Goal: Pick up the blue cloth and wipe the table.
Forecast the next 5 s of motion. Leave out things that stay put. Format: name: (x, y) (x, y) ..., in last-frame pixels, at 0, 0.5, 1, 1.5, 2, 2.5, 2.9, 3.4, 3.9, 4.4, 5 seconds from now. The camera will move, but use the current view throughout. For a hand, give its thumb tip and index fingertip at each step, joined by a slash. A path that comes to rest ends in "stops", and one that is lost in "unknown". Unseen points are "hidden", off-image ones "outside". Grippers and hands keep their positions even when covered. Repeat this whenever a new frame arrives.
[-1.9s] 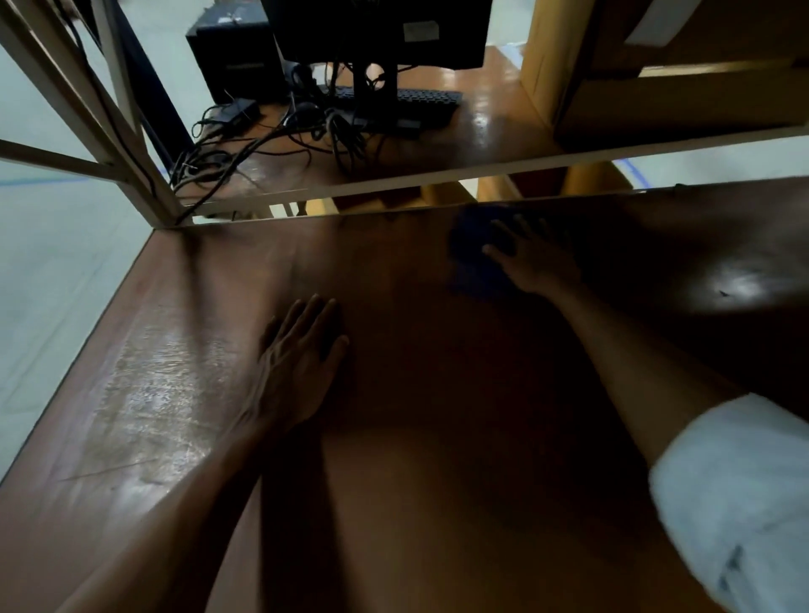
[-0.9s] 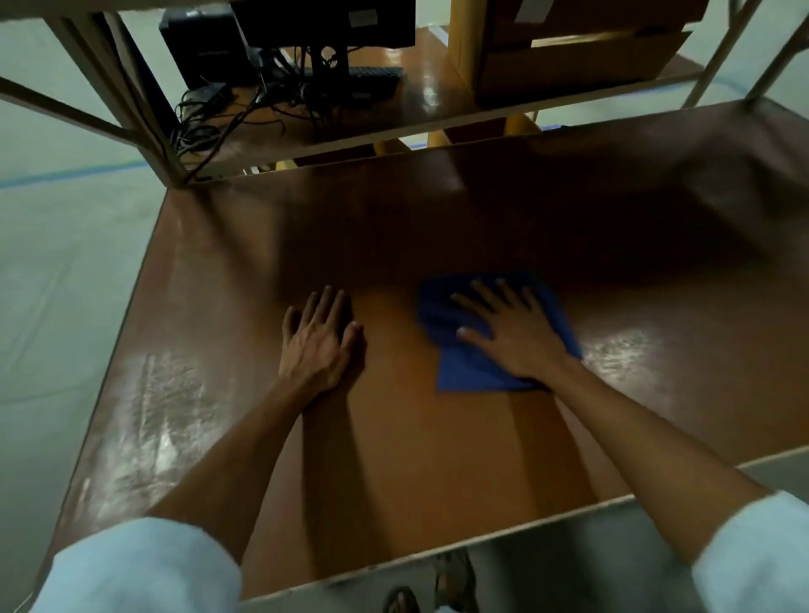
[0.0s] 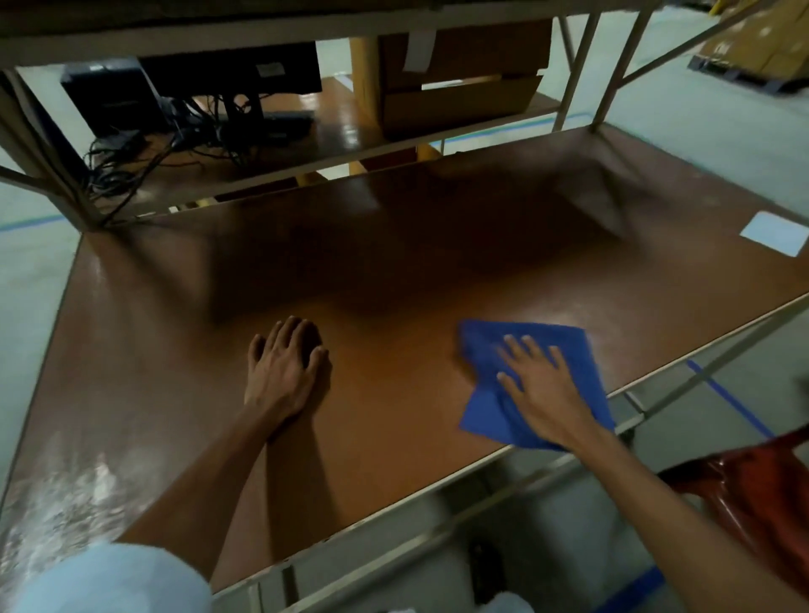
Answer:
blue cloth: (531, 383) (503, 297) (481, 222) (442, 192) (439, 173) (488, 171) (500, 236) (584, 276) (598, 361) (624, 323) (612, 253)
left hand: (319, 344)/(307, 321) (385, 294)/(369, 275) (405, 250)/(382, 238) (407, 224)/(387, 212) (407, 225)/(388, 212) (407, 228)/(389, 214) (410, 236)/(394, 224) (460, 271)/(443, 254) (458, 272)/(441, 253) (468, 270)/(450, 251) (532, 244)/(503, 230)
right hand: (502, 371)/(498, 340) (481, 294)/(469, 268) (462, 217)/(460, 200) (431, 189)/(423, 175) (421, 169)/(420, 157) (468, 170)/(471, 159) (486, 233)/(476, 212) (557, 266)/(563, 247) (574, 365)/(563, 329) (607, 324)/(592, 293) (598, 255)/(583, 229)

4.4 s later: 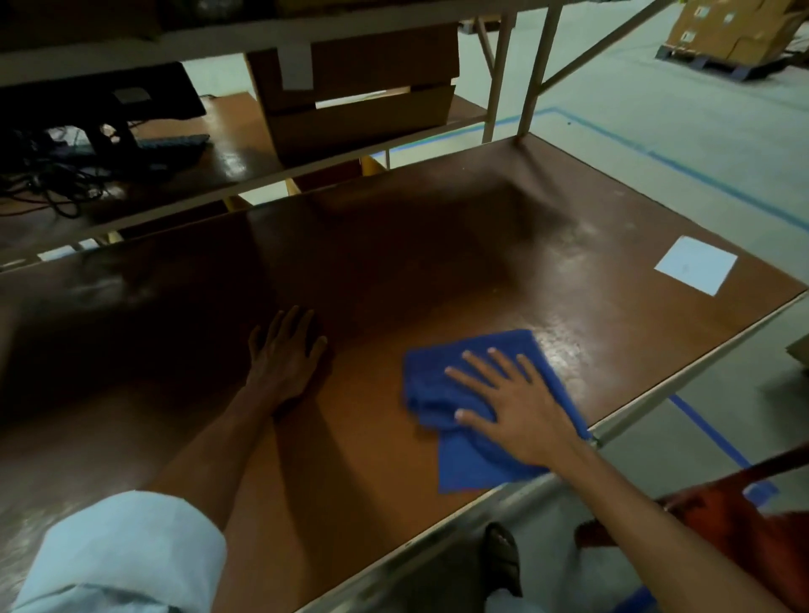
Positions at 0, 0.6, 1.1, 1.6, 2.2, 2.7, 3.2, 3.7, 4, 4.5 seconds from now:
blue cloth: (487, 408) (499, 304) (491, 244) (441, 209) (394, 185) (427, 204) (547, 230) (615, 356) (667, 352) (625, 258)
left hand: (322, 336)/(309, 310) (401, 299)/(380, 279) (399, 271)/(376, 253) (385, 232)/(364, 218) (387, 229)/(367, 214) (386, 234)/(366, 220) (448, 267)/(427, 251) (509, 300)/(488, 278) (511, 303)/(490, 280) (521, 258)/(493, 242)
right hand: (464, 412)/(454, 367) (481, 308)/(467, 276) (467, 240)/(467, 218) (423, 207)/(418, 191) (383, 184)/(376, 171) (416, 204)/(406, 189) (526, 225)/(526, 208) (598, 364)/(580, 327) (650, 361)/(634, 324) (603, 257)/(596, 233)

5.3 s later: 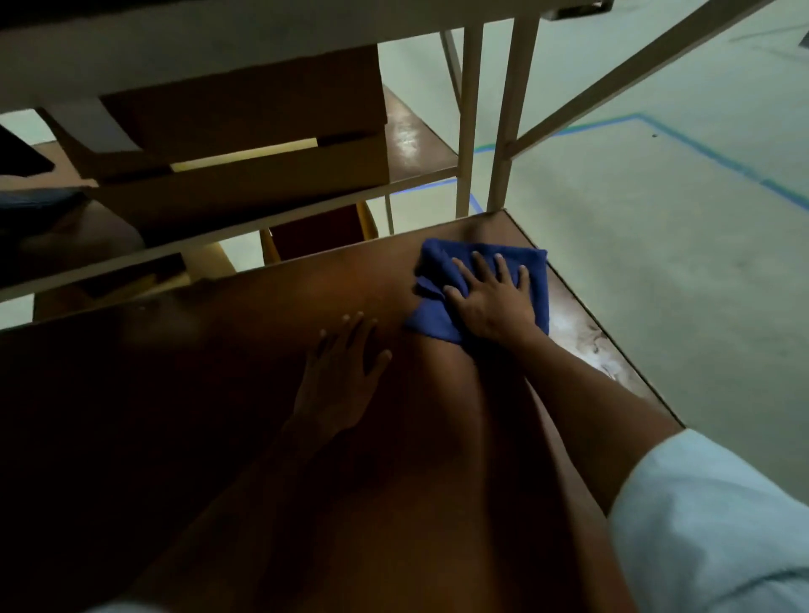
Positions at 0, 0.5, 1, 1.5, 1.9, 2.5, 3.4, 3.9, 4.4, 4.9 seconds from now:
blue cloth: (480, 291) (459, 248) (505, 304) (569, 400) (605, 561) outside outside hidden hidden outside
left hand: (386, 349)/(371, 316) (386, 352)/(373, 315) (386, 355)/(372, 323) (448, 517)/(424, 448) (451, 579)/(431, 493) outside unknown
right hand: (449, 287)/(457, 259) (438, 246)/(437, 222) (483, 304)/(486, 270) (533, 407)/(538, 355) (586, 602)/(574, 516) outside unknown

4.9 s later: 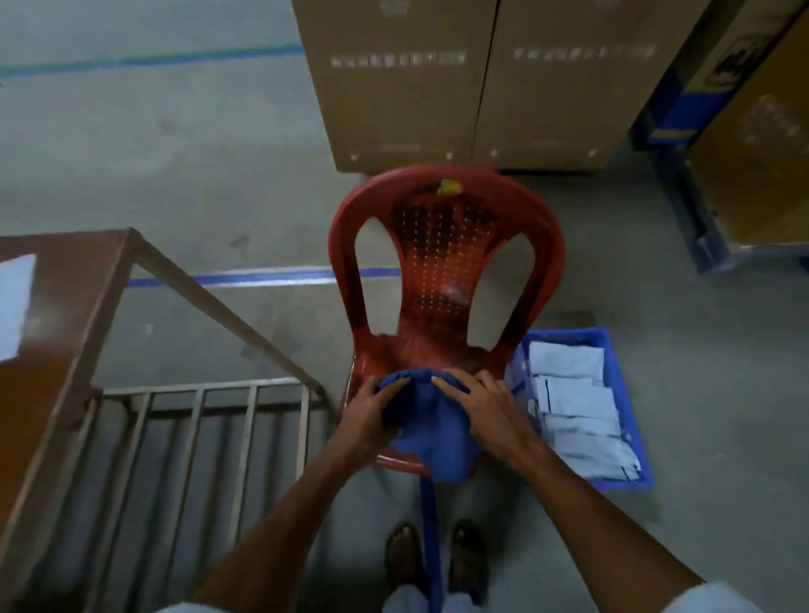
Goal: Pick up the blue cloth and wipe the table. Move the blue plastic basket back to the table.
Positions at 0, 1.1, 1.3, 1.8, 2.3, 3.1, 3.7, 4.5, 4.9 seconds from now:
blue cloth: (430, 420) (420, 396) (420, 396) (420, 396) (420, 396) (420, 396) (420, 396) hidden hidden
blue plastic basket of white packets: (579, 407) (579, 407) (579, 407) (574, 405) (561, 408) (697, 305) outside hidden hidden
left hand: (400, 423)/(398, 382) (519, 421)/(510, 399) (580, 431)/(573, 415) (578, 443)/(561, 425) (537, 417)/(526, 385) (661, 302)/(657, 244) unknown
right hand: (490, 427)/(440, 384) (577, 411)/(573, 404) (657, 431)/(648, 422) (649, 422)/(645, 404) (621, 409)/(632, 387) outside unknown

